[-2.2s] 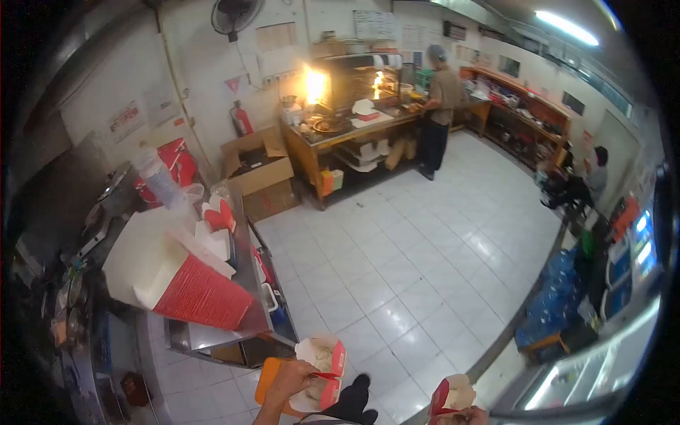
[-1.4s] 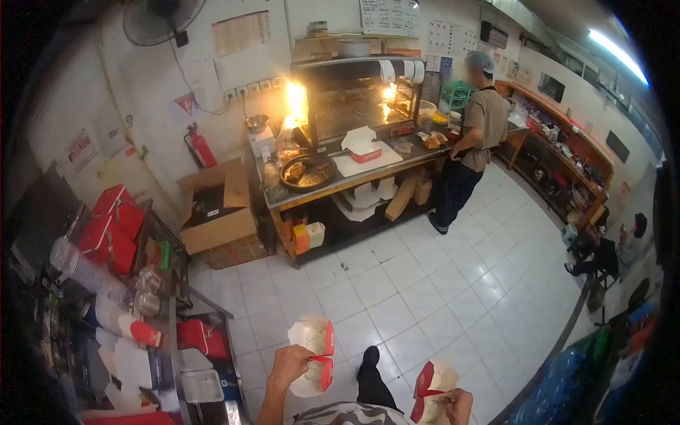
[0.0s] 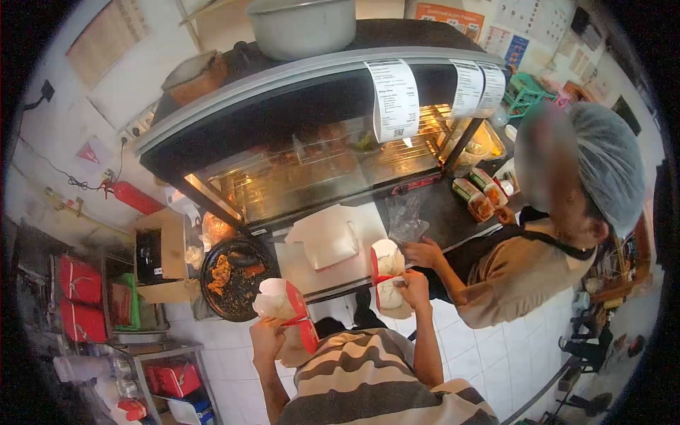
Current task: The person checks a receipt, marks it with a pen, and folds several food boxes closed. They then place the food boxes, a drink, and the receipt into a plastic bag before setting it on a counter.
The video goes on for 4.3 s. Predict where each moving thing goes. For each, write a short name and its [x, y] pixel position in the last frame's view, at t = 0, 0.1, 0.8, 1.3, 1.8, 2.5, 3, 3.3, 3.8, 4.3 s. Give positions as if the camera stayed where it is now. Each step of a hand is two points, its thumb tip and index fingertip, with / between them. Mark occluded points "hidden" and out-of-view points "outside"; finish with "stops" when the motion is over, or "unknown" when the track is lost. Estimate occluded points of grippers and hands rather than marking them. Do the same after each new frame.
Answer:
red and white clamshell box: [286, 321] [289, 308] [378, 207] [402, 200] [412, 214] [455, 207] [486, 202] stops
red and white clamshell box: [390, 278] [390, 267] [416, 211] [427, 200] stops
left hand: [283, 331]/[285, 323] [284, 326]/[287, 318] [370, 243]/[377, 235] [398, 218]/[401, 213] [399, 212]/[396, 205] [476, 312]/[473, 309] [569, 244]/[566, 244] [632, 200]/[632, 202] [633, 171]/[631, 168] [630, 165]/[626, 159]
right hand: [397, 284]/[401, 282] [398, 272]/[401, 270] [427, 217]/[427, 209] [408, 281]/[411, 277] [433, 359]/[437, 356] [561, 311]/[559, 308] [554, 320]/[549, 323] [569, 276]/[567, 276] [542, 184]/[539, 185] [519, 179]/[518, 183]

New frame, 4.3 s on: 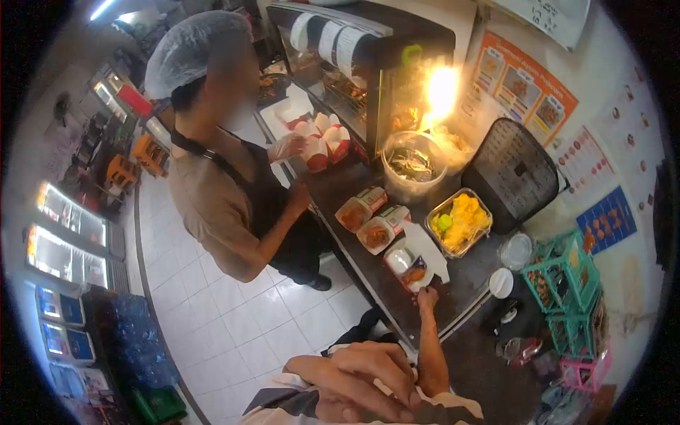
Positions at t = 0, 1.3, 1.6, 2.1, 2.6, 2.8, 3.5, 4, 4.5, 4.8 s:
large chicken and rice meal box: [410, 265] [452, 319] stops
long printed receipt: [350, 53] [350, 53] [350, 53] [355, 52] [376, 85] [387, 87] [487, 289] [497, 291] [522, 319] [540, 347]
left hand: [354, 420]/[391, 416] [338, 71]/[340, 73] [342, 73]/[341, 71] [350, 83]/[352, 82] [371, 70]/[367, 67] [377, 91]/[372, 88] [486, 260]/[493, 260] [496, 273]/[503, 271] [520, 301]/[526, 298] [538, 326]/[542, 318]
right hand: [423, 287]/[419, 290] [418, 257]/[417, 259] [411, 266]/[412, 267] [413, 272]/[413, 273] [424, 273]/[423, 273] [425, 274]/[426, 271] [470, 305]/[469, 301] [473, 325]/[475, 320] [497, 352]/[499, 346] [516, 373]/[517, 367]

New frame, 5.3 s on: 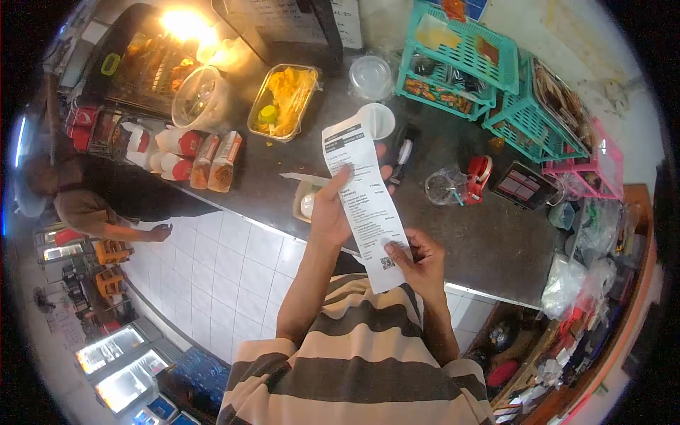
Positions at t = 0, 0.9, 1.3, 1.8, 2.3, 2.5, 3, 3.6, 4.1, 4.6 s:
large chicken and rice meal box: [310, 200] [310, 200] [310, 200] [360, 213] [353, 210] stops
long printed receipt: [365, 204] [201, 153] [180, 201] [182, 210] [223, 181] [281, 184] [423, 236] [425, 232] stops
teal pen: [458, 197] [458, 197] [458, 197] [458, 197] [458, 197] [458, 197] [458, 197] [458, 207] [463, 246] [432, 248]
left hand: [345, 168]/[367, 144] [190, 143]/[209, 123] [168, 196]/[176, 181] [178, 208]/[186, 195] [226, 177]/[244, 162] [278, 176]/[305, 167] [411, 235]/[405, 221] [415, 250]/[411, 229] [414, 256]/[409, 228] [414, 257]/[408, 229]
right hand: [389, 247]/[390, 235] [306, 169]/[312, 158] [332, 203]/[343, 201] [379, 221]/[385, 221] [289, 222]/[291, 212] [320, 239]/[320, 233] [433, 258]/[430, 262] [459, 220]/[463, 216] [465, 252]/[467, 249] [425, 249]/[427, 244]

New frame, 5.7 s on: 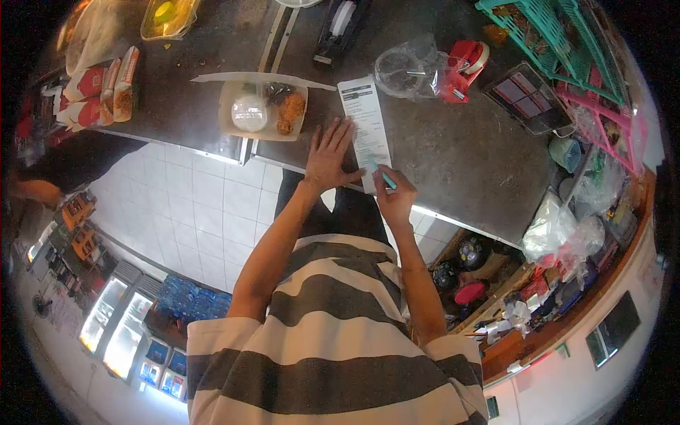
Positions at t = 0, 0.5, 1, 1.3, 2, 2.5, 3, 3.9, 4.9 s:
teal pen: [385, 176] [389, 171] [407, 178] [387, 178] [438, 104] stops
right hand: [382, 175]/[384, 167] [385, 168]/[387, 161] [399, 175]/[402, 168] [381, 176]/[383, 168] [436, 158]/[441, 157] [299, 122]/[311, 113] [313, 122]/[312, 108] [302, 121]/[307, 124] [295, 117]/[301, 129]

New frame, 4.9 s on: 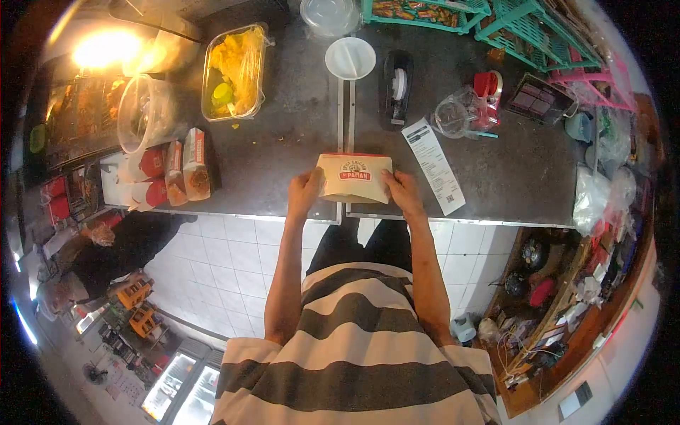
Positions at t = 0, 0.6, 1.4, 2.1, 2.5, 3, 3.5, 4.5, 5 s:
large chicken and rice meal box: [354, 178] [354, 179] [353, 180] [355, 179] [354, 176] [360, 162] [361, 162] stops
small fried chicken box: [195, 166] [195, 166] [195, 166] [195, 166] [195, 166] [195, 166] [195, 166] [242, 179] [256, 185]
left hand: [318, 168]/[323, 176] [323, 171]/[325, 171] [334, 204]/[339, 160] [348, 205]/[356, 189] [349, 200]/[358, 184] [356, 190]/[363, 172] [352, 187]/[358, 168] [260, 205]/[254, 206] [254, 209]/[256, 207]
right hand: [384, 173]/[388, 182] [383, 178]/[387, 178] [372, 206]/[364, 170] [402, 136]/[409, 129] [401, 124]/[395, 128] [407, 155]/[407, 161] [369, 187]/[373, 190] [253, 173]/[269, 158] [278, 181]/[272, 162]

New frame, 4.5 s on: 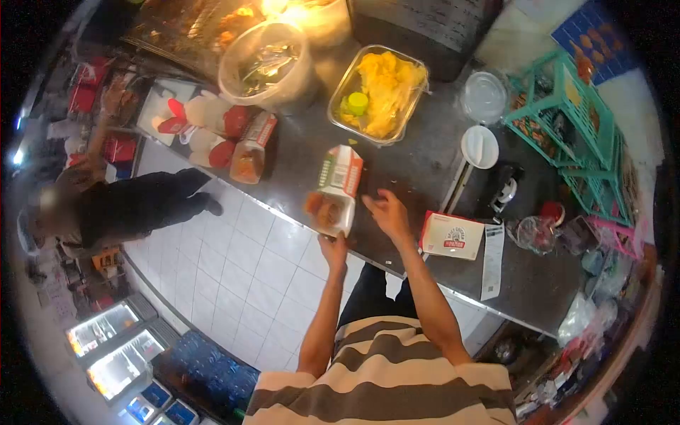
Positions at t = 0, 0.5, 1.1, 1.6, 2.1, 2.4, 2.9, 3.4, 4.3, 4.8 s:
small fried chicken box: [335, 195] [383, 220] [384, 227] [382, 231] [385, 235] [454, 250] [473, 251] [475, 247] [463, 243] [484, 254]
left hand: [341, 231]/[329, 226] [344, 235]/[343, 233] [342, 219]/[341, 202] [340, 221]/[341, 210] [354, 237]/[354, 227] [414, 251]/[411, 239] [439, 249]/[434, 242] [444, 243]/[442, 237] [435, 237]/[435, 231] [488, 276]/[480, 262]
right hand: [366, 202]/[380, 194] [395, 225]/[401, 207] [389, 246]/[389, 235] [390, 245]/[391, 233] [387, 244]/[393, 243] [459, 266]/[463, 257] [481, 263]/[474, 262] [481, 260]/[474, 257] [469, 256]/[468, 250] [500, 314]/[495, 309]

